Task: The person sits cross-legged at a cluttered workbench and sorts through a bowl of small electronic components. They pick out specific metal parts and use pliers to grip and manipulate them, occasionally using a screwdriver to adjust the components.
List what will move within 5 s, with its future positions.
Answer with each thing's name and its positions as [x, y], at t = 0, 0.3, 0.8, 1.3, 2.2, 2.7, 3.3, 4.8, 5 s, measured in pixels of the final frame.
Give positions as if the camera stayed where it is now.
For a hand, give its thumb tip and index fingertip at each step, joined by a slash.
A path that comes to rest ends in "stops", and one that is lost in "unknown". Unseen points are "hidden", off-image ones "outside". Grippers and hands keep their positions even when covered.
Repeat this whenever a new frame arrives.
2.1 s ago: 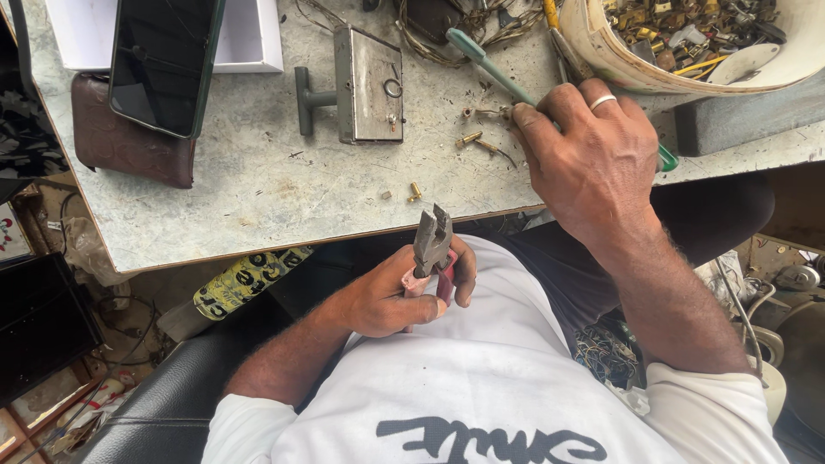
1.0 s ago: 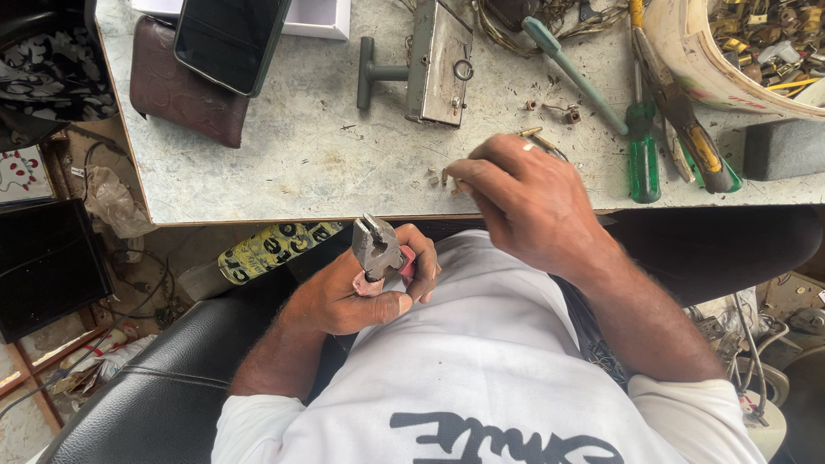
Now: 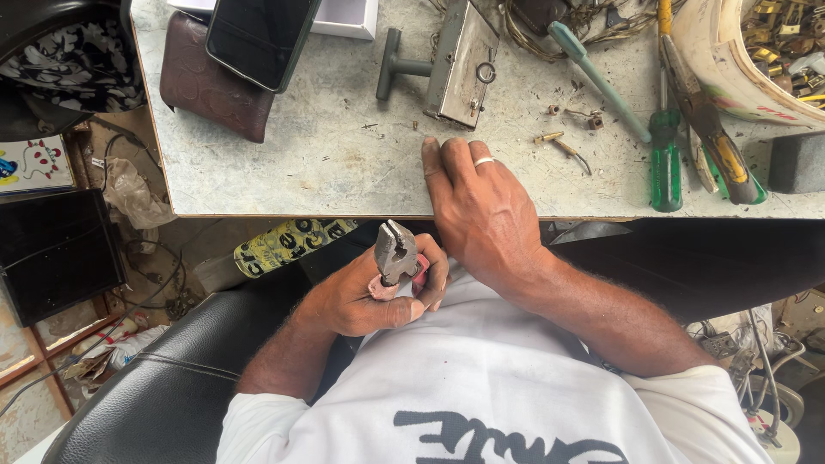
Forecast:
pink-handled combination pliers: [396, 260] [378, 269] [375, 275] [382, 289] [454, 265] [490, 247] [541, 240] [514, 242] [515, 242]
small brass pin: [550, 137] [550, 137] [550, 137] [550, 137] [550, 137] [569, 152] [582, 196] [547, 200] [549, 199]
left hand: [419, 316]/[436, 289] [404, 320]/[421, 297] [401, 323]/[414, 299] [405, 334]/[406, 309] [459, 314]/[485, 292] [478, 307]/[520, 265] [527, 293]/[558, 260] [524, 288]/[532, 257] [542, 315]/[535, 269]
right hand: [445, 193]/[435, 137] [415, 189]/[400, 143] [404, 178]/[390, 131] [390, 191]/[367, 147] [570, 146]/[565, 127] [582, 172]/[585, 159] [606, 207]/[640, 210] [573, 226]/[622, 229] [573, 224]/[616, 231]

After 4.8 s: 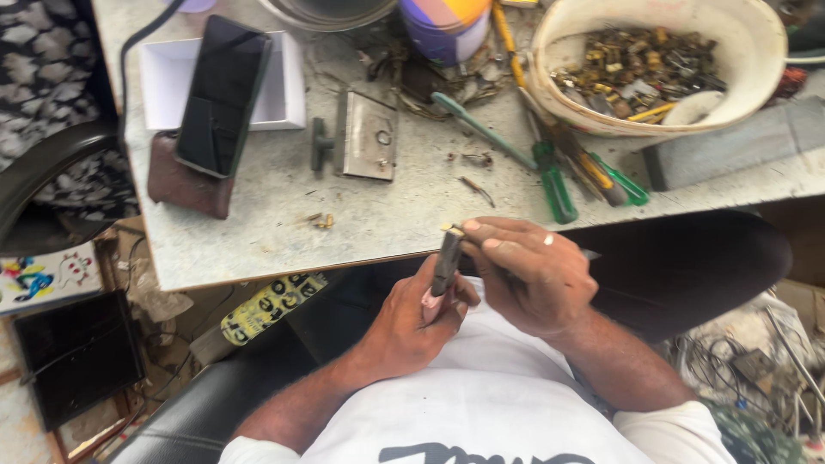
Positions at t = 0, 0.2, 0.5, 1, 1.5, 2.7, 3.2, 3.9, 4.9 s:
pink-handled combination pliers: [445, 271] [449, 271] [452, 273] [434, 268] [438, 256] [464, 252] [438, 275] [433, 286] [462, 288]
long-nose pliers with worn handles: [575, 155] [575, 155] [575, 155] [575, 155] [579, 247] [620, 272] [524, 300] [499, 312] [513, 302]
small brass pin: [452, 229] [459, 228] [467, 229] [455, 227] [441, 215] [479, 210] [471, 266] [469, 284] [484, 275]
left hand: [460, 310]/[462, 281] [482, 333]/[474, 293] [484, 337]/[478, 297] [466, 314]/[459, 301] [476, 305]/[462, 287] [498, 294]/[475, 280] [444, 276]/[429, 262] [434, 264]/[409, 269] [463, 296]/[450, 280]
right hand: [466, 246]/[489, 240] [475, 245]/[492, 243] [480, 260]/[506, 249] [488, 268]/[504, 248] [578, 216]/[613, 210] [593, 300]/[593, 248] [518, 334]/[500, 302] [502, 351]/[483, 327] [493, 327]/[506, 327]

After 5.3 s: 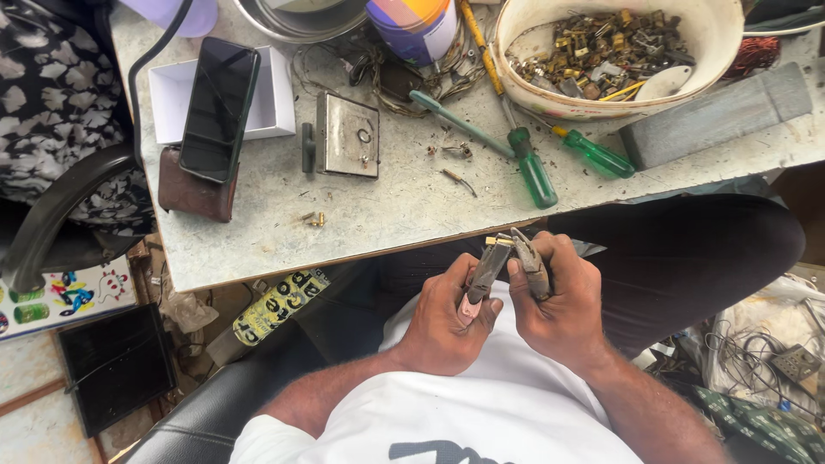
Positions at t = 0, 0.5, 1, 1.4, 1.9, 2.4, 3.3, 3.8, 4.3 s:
pink-handled combination pliers: [483, 276] [503, 276] [505, 284] [504, 279] [500, 291] [499, 285] [501, 273] [495, 288] [516, 303]
long-nose pliers with worn handles: [531, 264] [556, 248] [558, 259] [553, 251] [553, 267] [548, 259] [551, 246] [554, 309] [581, 288]
small brass pin: [499, 241] [523, 233] [522, 248] [520, 241] [518, 256] [514, 247] [514, 235] [524, 289] [544, 273]
left hand: [499, 306]/[485, 291] [512, 337]/[501, 325] [502, 348]/[514, 325] [494, 348]/[534, 302] [501, 359]/[531, 325] [512, 338]/[530, 323] [525, 342]/[502, 330] [487, 289]/[487, 273] [521, 360]/[504, 341]
right hand: [509, 261]/[528, 264] [548, 233]/[566, 236] [552, 213]/[571, 235] [543, 212]/[560, 232] [568, 203]/[580, 238] [554, 207]/[570, 236] [556, 236]/[559, 223] [516, 312]/[541, 322] [576, 247]/[592, 260]

